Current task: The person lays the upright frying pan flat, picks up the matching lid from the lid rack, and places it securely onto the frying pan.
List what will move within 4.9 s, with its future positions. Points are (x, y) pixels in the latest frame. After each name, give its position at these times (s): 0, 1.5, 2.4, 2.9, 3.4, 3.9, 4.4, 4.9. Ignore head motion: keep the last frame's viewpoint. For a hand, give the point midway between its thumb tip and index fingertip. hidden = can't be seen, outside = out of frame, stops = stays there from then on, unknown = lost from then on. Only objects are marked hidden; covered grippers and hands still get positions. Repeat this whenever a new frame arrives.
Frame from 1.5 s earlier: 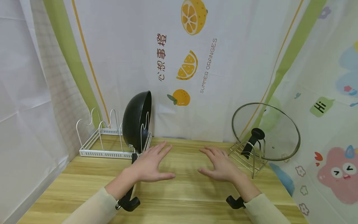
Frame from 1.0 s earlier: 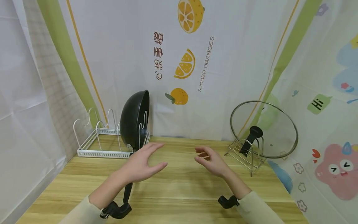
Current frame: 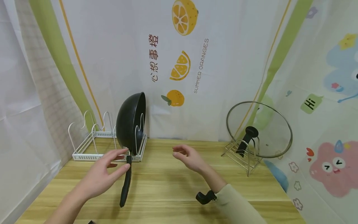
left hand: (126, 158) (129, 179) (130, 186) stops
right hand: (170, 152) (135, 155) (121, 157) stops

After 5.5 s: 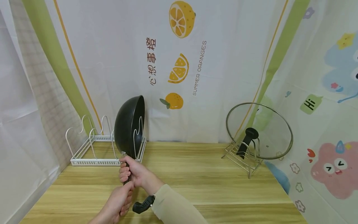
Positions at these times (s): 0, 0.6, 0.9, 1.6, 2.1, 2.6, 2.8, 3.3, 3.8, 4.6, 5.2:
black frying pan: (130, 126) (130, 124) (130, 123) (130, 120) (128, 116) (127, 113) (126, 111) (125, 108) (125, 105) (126, 101) (129, 99)
left hand: (128, 192) (127, 192) (128, 190) (126, 189) (125, 188) (124, 187) (124, 186) (124, 185) (124, 185) (126, 184) (128, 183)
right hand: (120, 164) (120, 163) (120, 162) (119, 161) (117, 159) (116, 158) (115, 157) (115, 155) (115, 155) (116, 153) (118, 152)

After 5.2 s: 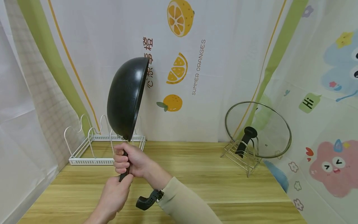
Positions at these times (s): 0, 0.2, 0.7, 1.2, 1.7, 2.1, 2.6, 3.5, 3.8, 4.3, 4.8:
black frying pan: (127, 99) (129, 99) (133, 99) (138, 99) (147, 102) (152, 103) (153, 104) (167, 112) (171, 114) (175, 116) (176, 118)
left hand: (126, 183) (126, 184) (129, 186) (132, 186) (132, 187) (136, 185) (136, 182) (138, 178) (139, 178) (140, 174) (142, 173)
right hand: (116, 152) (117, 152) (120, 151) (125, 151) (131, 149) (136, 148) (137, 146) (145, 144) (148, 143) (151, 143) (152, 143)

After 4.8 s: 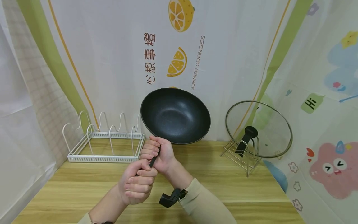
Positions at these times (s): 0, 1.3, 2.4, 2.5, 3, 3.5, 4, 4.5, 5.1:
black frying pan: (176, 117) (181, 123) (183, 128) (183, 128) (183, 131) (184, 134) (184, 135) (185, 137) (184, 139)
left hand: (140, 172) (145, 173) (149, 176) (149, 176) (150, 177) (151, 179) (150, 181) (150, 182) (150, 184)
right hand: (152, 142) (157, 146) (160, 150) (160, 151) (161, 153) (162, 155) (162, 157) (162, 158) (162, 160)

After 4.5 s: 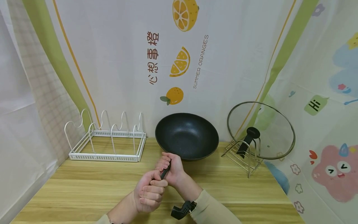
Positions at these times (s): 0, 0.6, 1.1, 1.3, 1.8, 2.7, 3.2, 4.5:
black frying pan: (187, 137) (187, 139) (187, 141) (187, 142) (187, 143) stops
left hand: (152, 182) (152, 184) (152, 185) (152, 186) (153, 187) (153, 188) stops
right hand: (164, 158) (164, 160) (164, 162) stops

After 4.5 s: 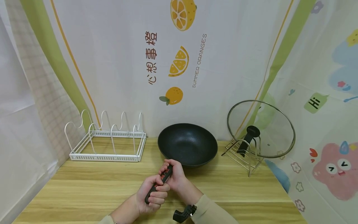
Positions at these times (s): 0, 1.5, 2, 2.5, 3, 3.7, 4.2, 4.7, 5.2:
left hand: (156, 188) (156, 180) (150, 173) (155, 173) (162, 176) (162, 177) (161, 176) (156, 174) (150, 171)
right hand: (164, 163) (174, 174) (188, 178) (209, 160) (216, 145) (215, 142) (214, 143) (214, 144) (213, 147)

